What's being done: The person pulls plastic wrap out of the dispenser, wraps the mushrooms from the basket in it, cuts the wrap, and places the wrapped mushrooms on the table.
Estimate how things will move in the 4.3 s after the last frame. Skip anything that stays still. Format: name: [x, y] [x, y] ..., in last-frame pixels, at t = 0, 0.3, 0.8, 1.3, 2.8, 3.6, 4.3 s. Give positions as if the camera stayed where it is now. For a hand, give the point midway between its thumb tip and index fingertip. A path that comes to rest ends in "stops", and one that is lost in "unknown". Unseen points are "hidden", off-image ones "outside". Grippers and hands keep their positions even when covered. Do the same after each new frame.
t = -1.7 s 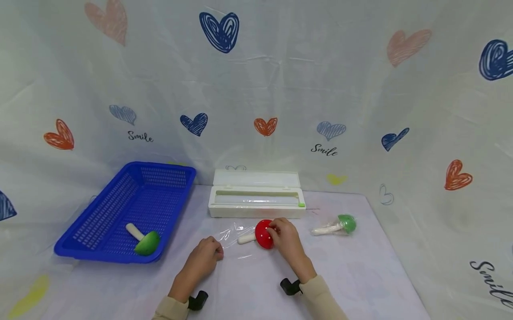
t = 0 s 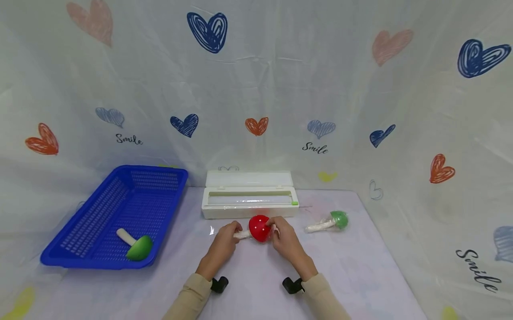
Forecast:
red-capped toy mushroom: [256, 229] [255, 221] [253, 211] [252, 204] [259, 200] [263, 203] [268, 199]
clear plastic wrap sheet: [247, 226] [249, 221] [249, 214] [249, 207] [254, 203] [257, 206] [262, 203]
left hand: [237, 238] [233, 235] [235, 217] [234, 212] [239, 208] [245, 213] [249, 208]
right hand: [268, 230] [266, 228] [260, 213] [257, 206] [265, 201] [269, 204] [275, 200]

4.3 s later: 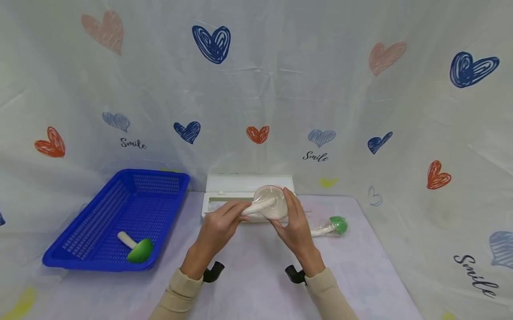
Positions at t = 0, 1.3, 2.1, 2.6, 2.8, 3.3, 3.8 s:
red-capped toy mushroom: [267, 204] [260, 247] [256, 239] [253, 233] [256, 232] [254, 233] [260, 236]
clear plastic wrap sheet: [261, 207] [254, 233] [253, 232] [251, 230] [253, 229] [253, 230] [261, 229]
left hand: [248, 212] [237, 258] [233, 252] [232, 238] [236, 240] [235, 242] [253, 223]
right hand: [274, 205] [262, 249] [258, 240] [255, 235] [259, 234] [290, 212] [288, 207]

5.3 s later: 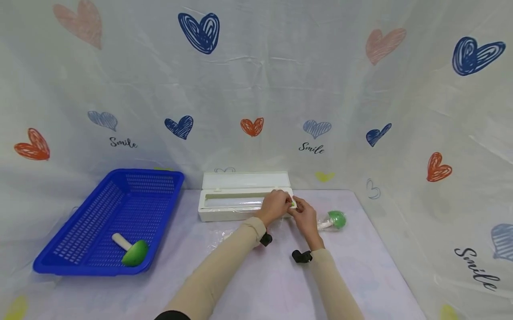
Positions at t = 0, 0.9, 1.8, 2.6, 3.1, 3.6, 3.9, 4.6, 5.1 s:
green slide cutter of the wrap dispenser: hidden [286, 205] [279, 205] [271, 205] [259, 206] [258, 205] [259, 205] [255, 206] [247, 207]
left hand: [289, 205] [284, 206] [278, 207] [268, 207] [256, 208] [259, 207] [259, 207] [254, 208] [245, 208]

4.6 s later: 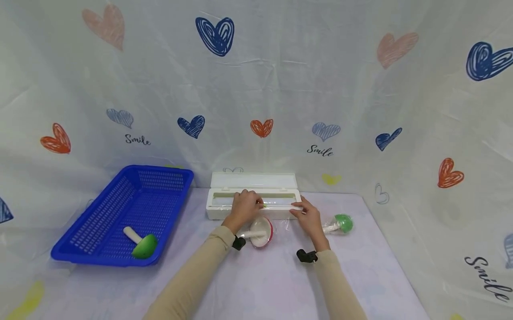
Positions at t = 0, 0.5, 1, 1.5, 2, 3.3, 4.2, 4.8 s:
clear plastic wrap sheet: [261, 228] [261, 228] [261, 228] [261, 228] [261, 228] [259, 234] [254, 237] [249, 237]
green slide cutter of the wrap dispenser: [262, 206] [254, 206] [247, 206] [244, 206] [241, 205] [210, 205] stops
left hand: [261, 208] [252, 208] [245, 207] [243, 208] [239, 208] [240, 237] [237, 240] [232, 237]
right hand: [290, 209] [290, 209] [290, 209] [291, 210] [291, 210] [290, 204] [268, 236] [269, 238]

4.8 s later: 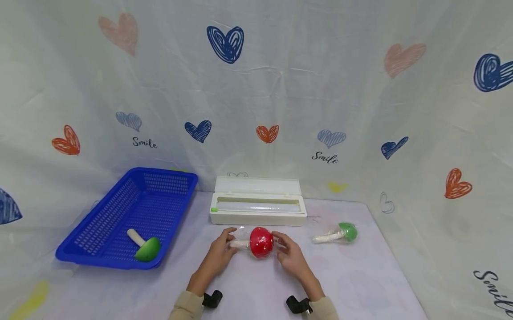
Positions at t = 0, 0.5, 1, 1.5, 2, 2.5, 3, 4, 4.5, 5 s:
red-capped toy mushroom: [257, 243] [259, 241] [262, 241] [264, 240] [281, 242] [330, 260] [354, 255] [360, 257] stops
clear plastic wrap sheet: [256, 243] [257, 241] [260, 241] [262, 239] [279, 241] [329, 260] [352, 255] [359, 257] stops
left hand: [235, 242] [234, 247] [233, 243] [236, 241] [254, 240] [300, 260] [322, 255] [241, 211] [239, 214] [238, 207]
right hand: [272, 244] [271, 239] [275, 238] [278, 237] [293, 240] [348, 259] [376, 259] [299, 208] [275, 214] [275, 208]

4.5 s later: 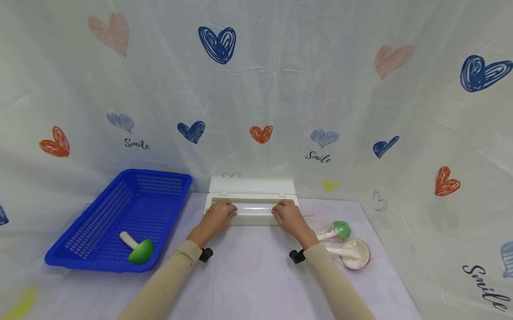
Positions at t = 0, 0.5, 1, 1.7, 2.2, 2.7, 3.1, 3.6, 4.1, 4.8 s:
left hand: [234, 214] [233, 208] [228, 209] [223, 205] [223, 206] [223, 208] [223, 208] [221, 212] [221, 215] [221, 219]
right hand: [270, 214] [270, 208] [276, 210] [278, 207] [280, 208] [283, 208] [285, 210] [288, 211] [291, 214] [297, 216]

